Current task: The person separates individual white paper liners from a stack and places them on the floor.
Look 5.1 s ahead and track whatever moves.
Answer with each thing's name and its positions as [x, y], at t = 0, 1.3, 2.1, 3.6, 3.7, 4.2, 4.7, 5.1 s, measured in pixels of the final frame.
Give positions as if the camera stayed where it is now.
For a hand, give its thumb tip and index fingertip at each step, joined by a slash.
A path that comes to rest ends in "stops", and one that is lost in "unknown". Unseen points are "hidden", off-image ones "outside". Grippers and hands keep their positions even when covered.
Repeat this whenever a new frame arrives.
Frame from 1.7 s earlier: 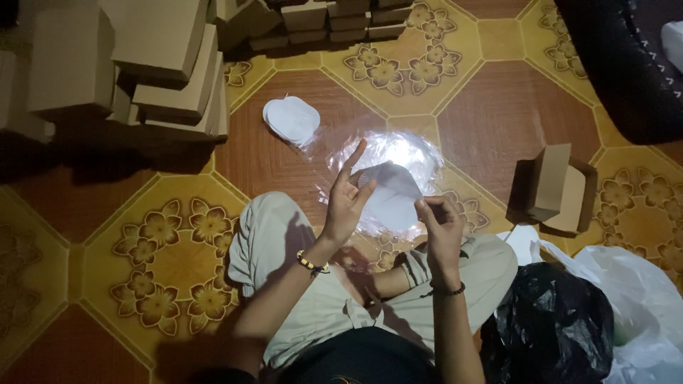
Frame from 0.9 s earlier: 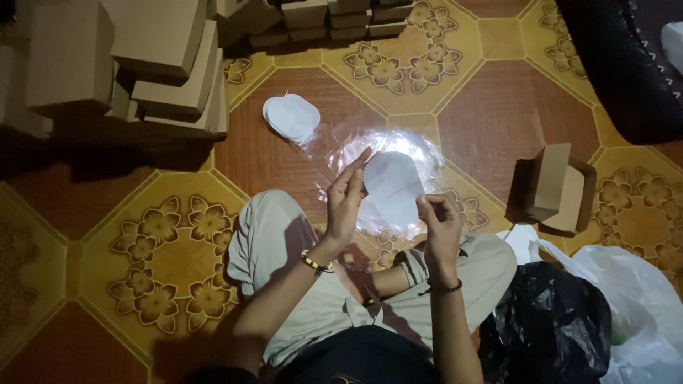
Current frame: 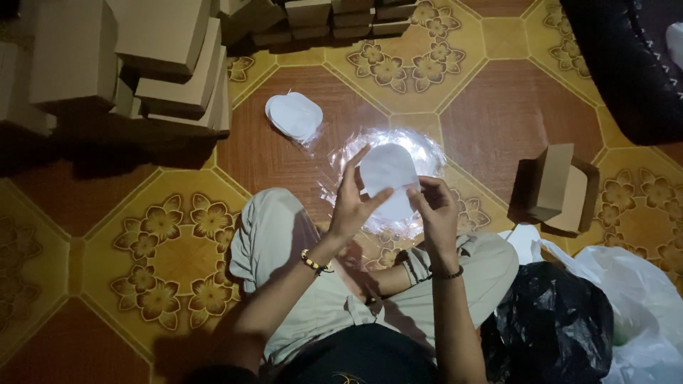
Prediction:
white paper liner with clear film: [388, 181] [401, 193] [411, 193] [403, 191] [403, 191] [398, 189] stops
left hand: [390, 188]/[369, 148] [387, 202]/[392, 197] [385, 192]/[379, 156] [384, 184]/[383, 152] [382, 184]/[381, 152] [384, 184]/[382, 153] [386, 190]/[362, 138] [384, 187]/[364, 143]
right hand: [408, 190]/[416, 179] [408, 187]/[414, 182] [418, 178]/[423, 176] [409, 190]/[420, 193] [409, 191]/[420, 194] [405, 194]/[418, 185] [408, 204]/[419, 184] [410, 198]/[416, 195]

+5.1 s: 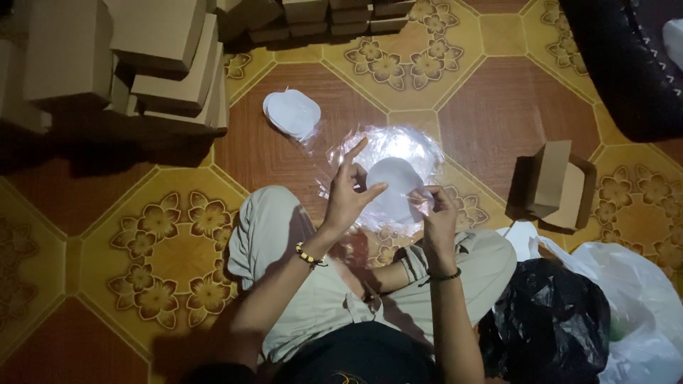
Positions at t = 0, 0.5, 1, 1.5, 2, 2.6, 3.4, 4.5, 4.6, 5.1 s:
white paper liner with clear film: [395, 190] [397, 192] [399, 185] [399, 183] [398, 176] [395, 175] [387, 170] [298, 113] stops
left hand: [383, 185]/[363, 141] [385, 183]/[380, 165] [389, 192]/[375, 152] [392, 193]/[373, 150] [389, 190]/[375, 153] [390, 191]/[376, 159] [381, 188]/[364, 157] [296, 137]/[281, 122] [319, 156]/[312, 146] [394, 195]/[395, 168]
right hand: [409, 196]/[415, 193] [407, 194]/[423, 183] [387, 195]/[407, 175] [393, 191]/[412, 175] [402, 189]/[409, 182] [405, 189]/[409, 188] [404, 188]/[413, 176] [525, 238]/[532, 233] [527, 238]/[533, 236] [510, 251]/[511, 251]

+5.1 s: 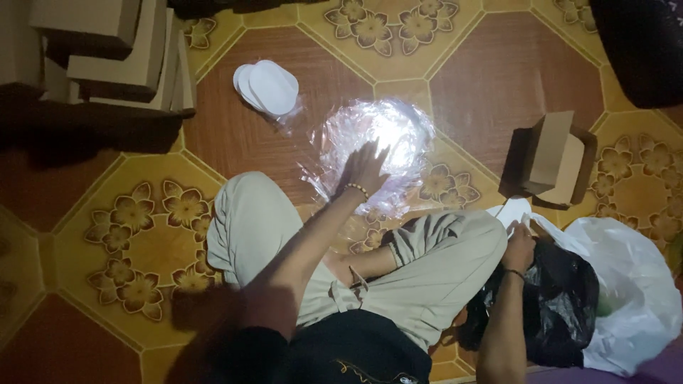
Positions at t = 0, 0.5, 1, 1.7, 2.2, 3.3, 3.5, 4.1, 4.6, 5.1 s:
white paper liner: hidden [519, 217] [546, 222] [485, 220] [372, 190] [429, 176] [430, 175] [410, 175] [395, 174] [390, 176]
clear plastic sheet: hidden [366, 179] [351, 151] [362, 160] [352, 159] [321, 151] [319, 152] [318, 152] [323, 155] [324, 159]
left hand: [388, 172]/[388, 143] [381, 187]/[389, 179] [362, 138]/[355, 115] [359, 154]/[361, 120] [353, 160]/[344, 109] [339, 144]/[319, 111] [337, 143]/[314, 110] [338, 145]/[313, 112] [349, 153]/[326, 118] [351, 151]/[330, 116]
right hand: [509, 227]/[510, 226] [509, 234]/[514, 222] [555, 240]/[558, 240] [473, 192]/[466, 186] [392, 193]/[392, 195] [456, 196]/[458, 193] [457, 198]/[457, 197] [437, 197]/[439, 194] [421, 194]/[423, 190] [423, 191]/[423, 187]

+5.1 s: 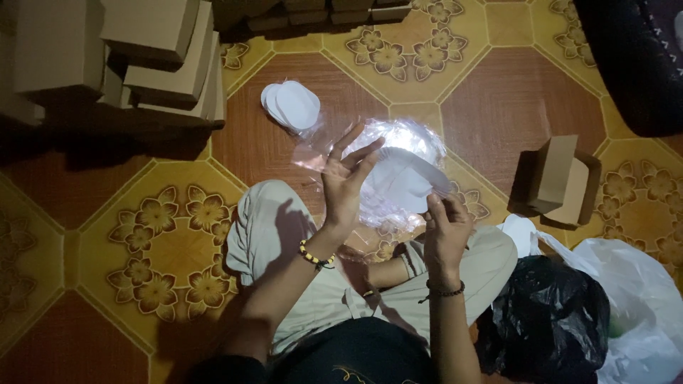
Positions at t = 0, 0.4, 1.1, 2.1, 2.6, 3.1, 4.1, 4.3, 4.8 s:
clear plastic sheet: [349, 160] [357, 159] [386, 174] [395, 175] [396, 185] [391, 184] [395, 181] stops
left hand: [374, 153]/[357, 122] [386, 160]/[369, 128] [396, 173]/[395, 143] [397, 181]/[392, 142] [398, 183]/[392, 142] [385, 157]/[382, 129] [391, 167]/[385, 130] [392, 168]/[386, 132] [382, 155]/[377, 127]
right hand: [434, 198]/[435, 195] [425, 194]/[425, 192] [412, 192]/[429, 164] [413, 177]/[423, 188] [417, 185]/[421, 190] [406, 194]/[413, 181] [403, 186]/[411, 189] [405, 183]/[413, 190] [400, 196]/[410, 187]

